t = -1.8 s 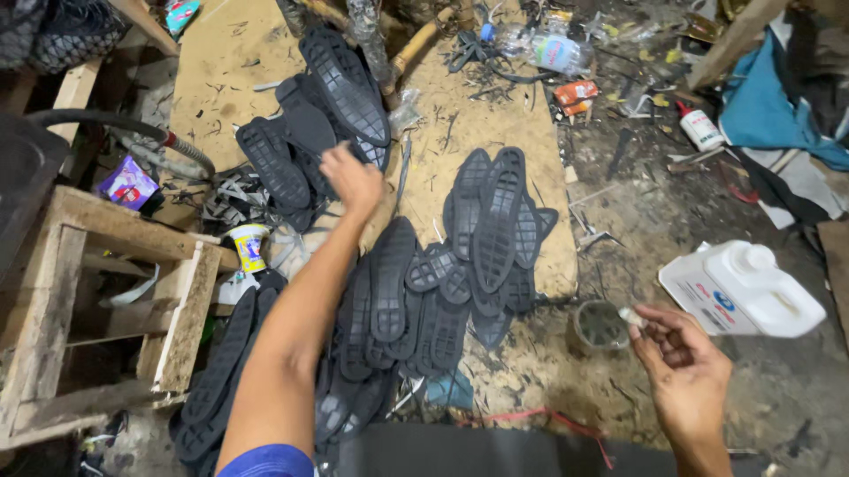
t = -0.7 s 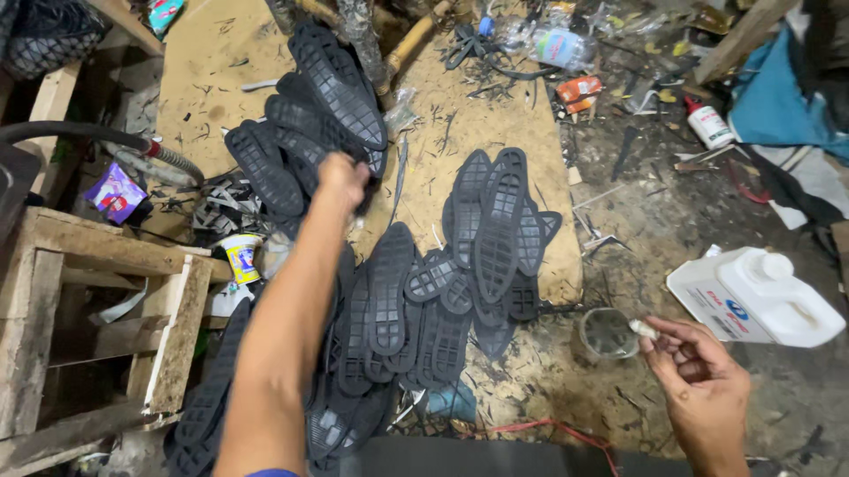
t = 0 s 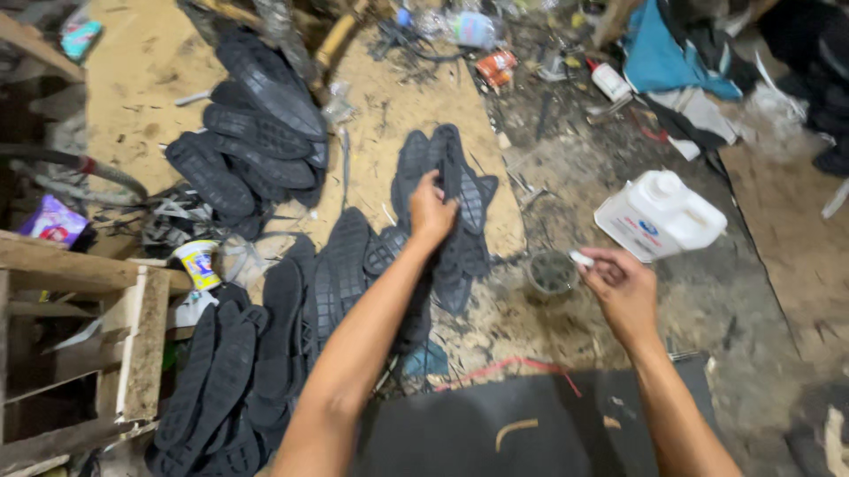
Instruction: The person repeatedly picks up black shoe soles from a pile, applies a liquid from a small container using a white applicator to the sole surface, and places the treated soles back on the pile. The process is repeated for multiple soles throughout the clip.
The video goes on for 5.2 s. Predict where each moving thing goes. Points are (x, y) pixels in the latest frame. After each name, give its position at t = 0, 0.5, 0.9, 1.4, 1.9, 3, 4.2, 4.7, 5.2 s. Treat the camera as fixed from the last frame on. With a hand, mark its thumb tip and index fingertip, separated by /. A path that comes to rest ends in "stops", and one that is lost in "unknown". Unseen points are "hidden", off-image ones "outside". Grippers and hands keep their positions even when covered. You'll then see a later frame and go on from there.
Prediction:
white applicator: (581, 258) (557, 272) (581, 235) (505, 273) (478, 314) (453, 342) (537, 284) (478, 325) (488, 315)
black shoe sole: (458, 182) (436, 239) (487, 270) (510, 284) (507, 280) (465, 258) (467, 264) (462, 282) (468, 291)
left hand: (462, 196)/(434, 164) (406, 206)/(444, 171) (466, 245)/(501, 204) (489, 258)/(518, 219) (486, 258)/(518, 230) (435, 218)/(463, 197) (429, 216)/(470, 186) (446, 234)/(484, 187) (453, 253)/(497, 199)
right hand: (583, 269)/(586, 253) (560, 278)/(556, 266) (589, 250)/(589, 231) (522, 285)/(524, 263) (496, 325)/(494, 307) (469, 362)/(458, 344) (541, 298)/(546, 273) (490, 345)/(487, 325) (503, 324)/(505, 307)

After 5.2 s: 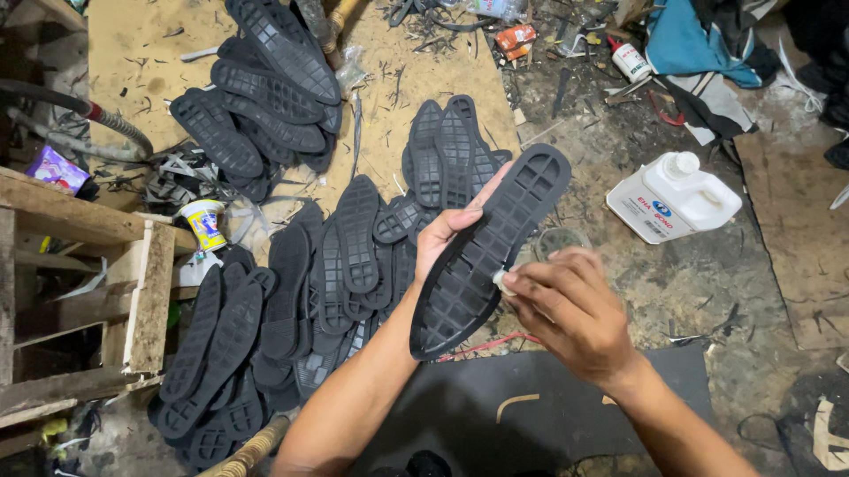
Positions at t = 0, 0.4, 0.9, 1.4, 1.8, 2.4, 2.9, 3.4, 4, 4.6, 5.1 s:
white applicator: (504, 280) (543, 240) (580, 212) (605, 186) (578, 193) (595, 207) (559, 206) (484, 284) (478, 312) (509, 256) (468, 325)
black shoe sole: (487, 253) (495, 260) (502, 267) (513, 275) (514, 282) (508, 275) (512, 278) (511, 272) (494, 266) (496, 246) (489, 234)
left hand: (470, 217)/(516, 167) (470, 228)/(523, 175) (475, 239)/(532, 189) (491, 250)/(553, 192) (496, 260)/(559, 200) (488, 251)/(546, 192) (483, 215)/(544, 202) (456, 200)/(534, 196) (457, 206)/(513, 201) (472, 208)/(526, 217) (463, 206)/(502, 178)
right hand: (518, 290)/(523, 272) (556, 250)/(562, 232) (587, 224)/(594, 205) (611, 197)/(623, 183) (589, 204)/(599, 183) (606, 218)/(612, 197) (557, 227)/(566, 207) (497, 298)/(497, 275) (488, 328)/(492, 306) (505, 287)/(508, 265) (485, 338)/(488, 319)

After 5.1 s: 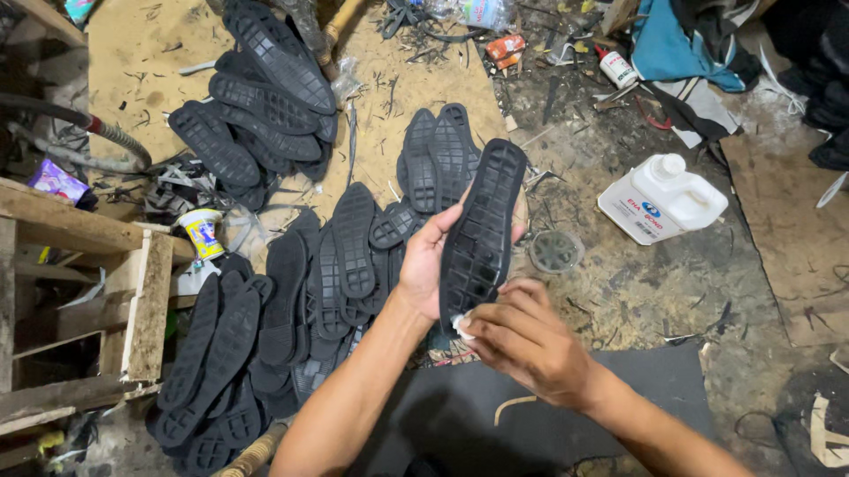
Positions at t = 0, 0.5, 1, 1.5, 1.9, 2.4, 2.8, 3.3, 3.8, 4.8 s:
white applicator: (463, 325) (496, 266) (515, 283) (565, 239) (582, 235) (560, 253) (575, 235) (523, 237) (491, 269) (460, 308)
black shoe sole: (482, 236) (492, 250) (289, 113) (257, 75) stops
black shoe sole: (451, 158) (451, 158) (451, 158) (450, 152) (452, 156) (493, 185) (498, 209) (529, 243) (524, 240) (483, 220)
left hand: (455, 209)/(494, 182) (469, 234)/(499, 199) (234, 72)/(249, 61) (477, 212)/(452, 173) (455, 183)/(418, 131) (380, 157)/(433, 131) (451, 183)/(486, 172) (500, 231)/(527, 198) (495, 227)/(528, 218) (455, 183)/(501, 172)
right hand: (480, 338)/(481, 319) (508, 283)/(510, 260) (527, 298)/(526, 272) (565, 252)/(566, 231) (584, 244)/(585, 228) (560, 257)/(560, 246) (578, 242)/(579, 225) (534, 246)/(537, 221) (503, 279)/(509, 256) (474, 327)/(471, 305)

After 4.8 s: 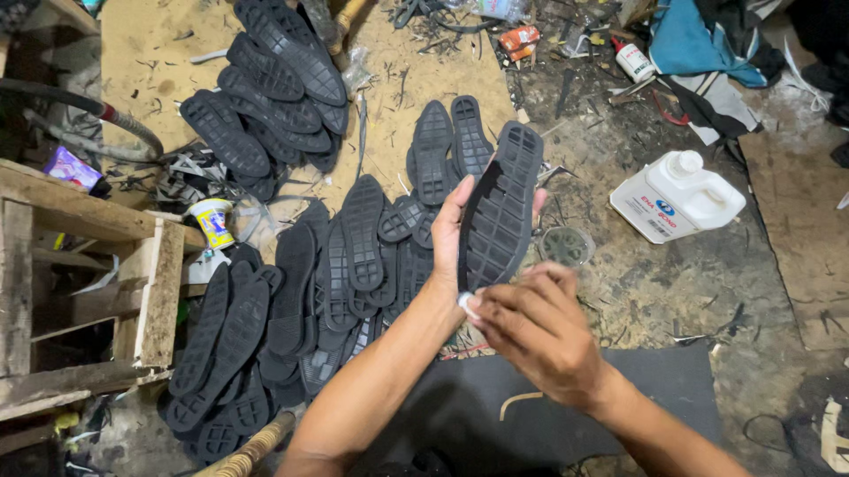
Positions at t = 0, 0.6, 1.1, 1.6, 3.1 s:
white applicator: (470, 303) (529, 241) (577, 221) (541, 250) (574, 232)
black shoe sole: (499, 215) (494, 214) (515, 222) (498, 247) (523, 256)
left hand: (467, 177)/(514, 166) (457, 176)/(511, 164) (468, 189)/(524, 187) (487, 200)/(540, 192) (491, 221)/(549, 170)
right hand: (483, 323)/(481, 300) (529, 264)/(534, 242) (579, 235)/(593, 209) (550, 269)/(557, 244) (590, 240)/(596, 225)

